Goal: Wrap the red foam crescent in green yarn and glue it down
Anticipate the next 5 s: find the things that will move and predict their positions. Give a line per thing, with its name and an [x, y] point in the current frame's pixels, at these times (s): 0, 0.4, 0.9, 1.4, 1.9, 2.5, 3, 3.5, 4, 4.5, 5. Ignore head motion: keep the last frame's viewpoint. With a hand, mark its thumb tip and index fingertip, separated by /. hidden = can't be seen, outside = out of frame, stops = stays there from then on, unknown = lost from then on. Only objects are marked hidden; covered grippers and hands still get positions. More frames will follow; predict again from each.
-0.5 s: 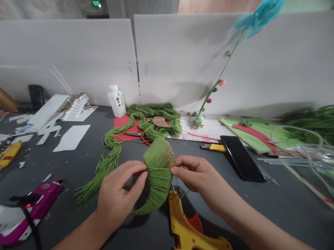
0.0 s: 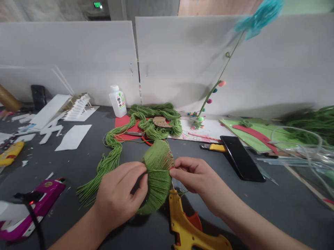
crescent wrapped in green yarn: [158, 175] [158, 172] [154, 162] [157, 175] [157, 191] [144, 212] [134, 170] [145, 180] [159, 185] [149, 185] [149, 191]
left hand: [142, 176]/[152, 171] [153, 169]/[160, 175] [157, 173]/[161, 161] [155, 182]/[167, 169] [152, 182]/[158, 162] [166, 178]/[172, 176] [141, 148]/[144, 147] [145, 162]/[149, 162] [145, 175]/[149, 166] unknown
right hand: [169, 169]/[174, 177] [168, 169]/[172, 175] [162, 168]/[164, 177] [166, 168]/[172, 174] [176, 187]/[175, 195] [162, 167]/[163, 170] [172, 180]/[172, 187] [163, 180]/[156, 164] [166, 179]/[152, 176] [169, 184]/[152, 184] [158, 181]/[150, 192]

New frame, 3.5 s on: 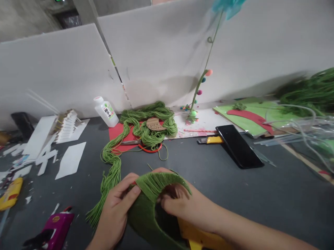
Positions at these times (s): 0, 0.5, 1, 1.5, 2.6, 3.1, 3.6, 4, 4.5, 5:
crescent wrapped in green yarn: [143, 208] [155, 217] [144, 222] [147, 223] [135, 234] [153, 241] [153, 236] [152, 229] [151, 229] [147, 226]
left hand: [141, 185]/[146, 183] [141, 206]/[143, 196] unknown
right hand: [161, 205]/[151, 189] [161, 211]/[149, 204] [163, 218]/[149, 218] [154, 209]/[150, 220] [155, 209]/[155, 211] [156, 216]/[159, 218] [158, 205]/[157, 207] [160, 201]/[158, 200] [156, 195]/[156, 199] [154, 197]/[158, 203]

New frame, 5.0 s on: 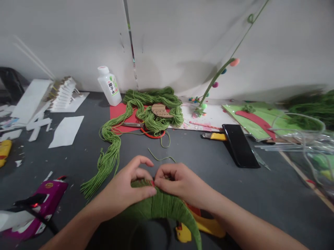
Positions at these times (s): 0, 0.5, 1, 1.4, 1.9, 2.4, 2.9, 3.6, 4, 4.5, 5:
crescent wrapped in green yarn: [149, 205] [174, 177] [144, 166] [142, 162] [145, 156] [149, 160] [151, 161] [165, 165] [170, 165] [160, 145] [156, 151]
left hand: [150, 184]/[149, 165] [146, 210]/[157, 213] [151, 173]/[157, 184] [152, 168]/[149, 179] [148, 164]/[140, 180] [149, 161]/[148, 172] [156, 168]/[153, 173] [176, 188]/[168, 159] [182, 185]/[173, 160] [159, 154]/[150, 167] [161, 152]/[158, 160]
right hand: [158, 179]/[162, 186] [178, 159]/[179, 169] [163, 171]/[167, 183] [155, 169]/[158, 177] [152, 174]/[162, 188] [153, 181]/[164, 194] [164, 175]/[170, 181] [172, 177]/[175, 186] [176, 177]/[175, 179] [170, 170]/[172, 182] [168, 164]/[175, 174]

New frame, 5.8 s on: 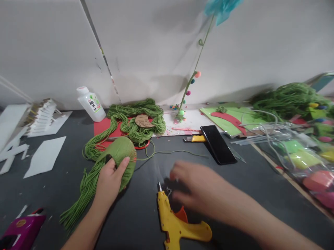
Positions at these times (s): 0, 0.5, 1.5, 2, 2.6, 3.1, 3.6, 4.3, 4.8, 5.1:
crescent wrapped in green yarn: [124, 157] [125, 163] [131, 175] [131, 175] [132, 175] [132, 175] [132, 175] [132, 175] [120, 170] [123, 180]
yellow hot glue gun with orange trigger: [172, 222] [180, 216] [188, 212] [187, 212] [185, 213] [183, 213] [182, 213] [179, 205] [157, 234] [148, 232]
left hand: [128, 158]/[128, 162] [129, 167]/[130, 167] [136, 184]/[135, 195] [136, 184]/[136, 191] [137, 184]/[136, 190] [138, 183]/[138, 188] [138, 184]/[141, 183] [137, 182]/[137, 180] [127, 175]/[125, 177] [130, 184]/[130, 182]
right hand: [178, 189]/[173, 178] [191, 230]/[181, 221] [180, 220]/[191, 227] [179, 214]/[183, 228] [176, 214]/[184, 226] [175, 218]/[183, 225] [174, 218]/[182, 223] [177, 209]/[186, 217] [171, 247]/[161, 231] [140, 207]/[142, 176]

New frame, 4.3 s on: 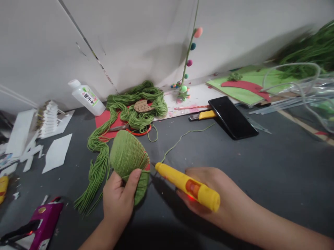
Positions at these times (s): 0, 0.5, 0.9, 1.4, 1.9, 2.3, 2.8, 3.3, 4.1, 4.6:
crescent wrapped in green yarn: [130, 160] [116, 155] [117, 164] [120, 167] [122, 167] [117, 161] [115, 166] [123, 167] [129, 174] [112, 182]
yellow hot glue gun with orange trigger: [187, 186] [163, 219] [140, 235] stops
left hand: [137, 165]/[138, 164] [123, 159]/[124, 162] [125, 167]/[128, 166] [123, 166]/[127, 169] [124, 166]/[131, 165] [123, 174]/[134, 170] [114, 170]/[129, 166] [124, 167]/[135, 162] [131, 182]/[136, 176] [130, 184]/[130, 167]
right hand: [184, 190]/[195, 197] [180, 229]/[168, 213] [136, 189]/[137, 157] [135, 173]/[139, 175] [133, 175]/[139, 172] [134, 176]/[142, 172] [128, 178]/[141, 175] [131, 172]/[147, 174] [138, 173]/[149, 172] [132, 200]/[142, 200]

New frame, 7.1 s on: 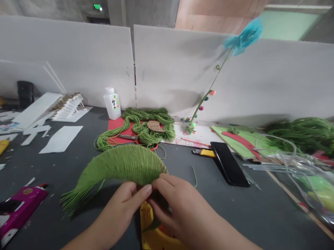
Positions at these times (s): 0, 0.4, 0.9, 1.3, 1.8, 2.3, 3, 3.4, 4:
crescent wrapped in green yarn: [142, 167] [146, 172] [148, 172] [142, 169] [142, 155] [141, 159] [139, 159] [135, 159] [140, 161]
right hand: [153, 195]/[154, 202] [161, 192]/[160, 198] [165, 184]/[173, 188] [154, 186]/[159, 194] [142, 193]/[149, 207] [141, 193]/[149, 207] [139, 195]/[152, 209] [143, 190]/[144, 201] [150, 182]/[154, 192]

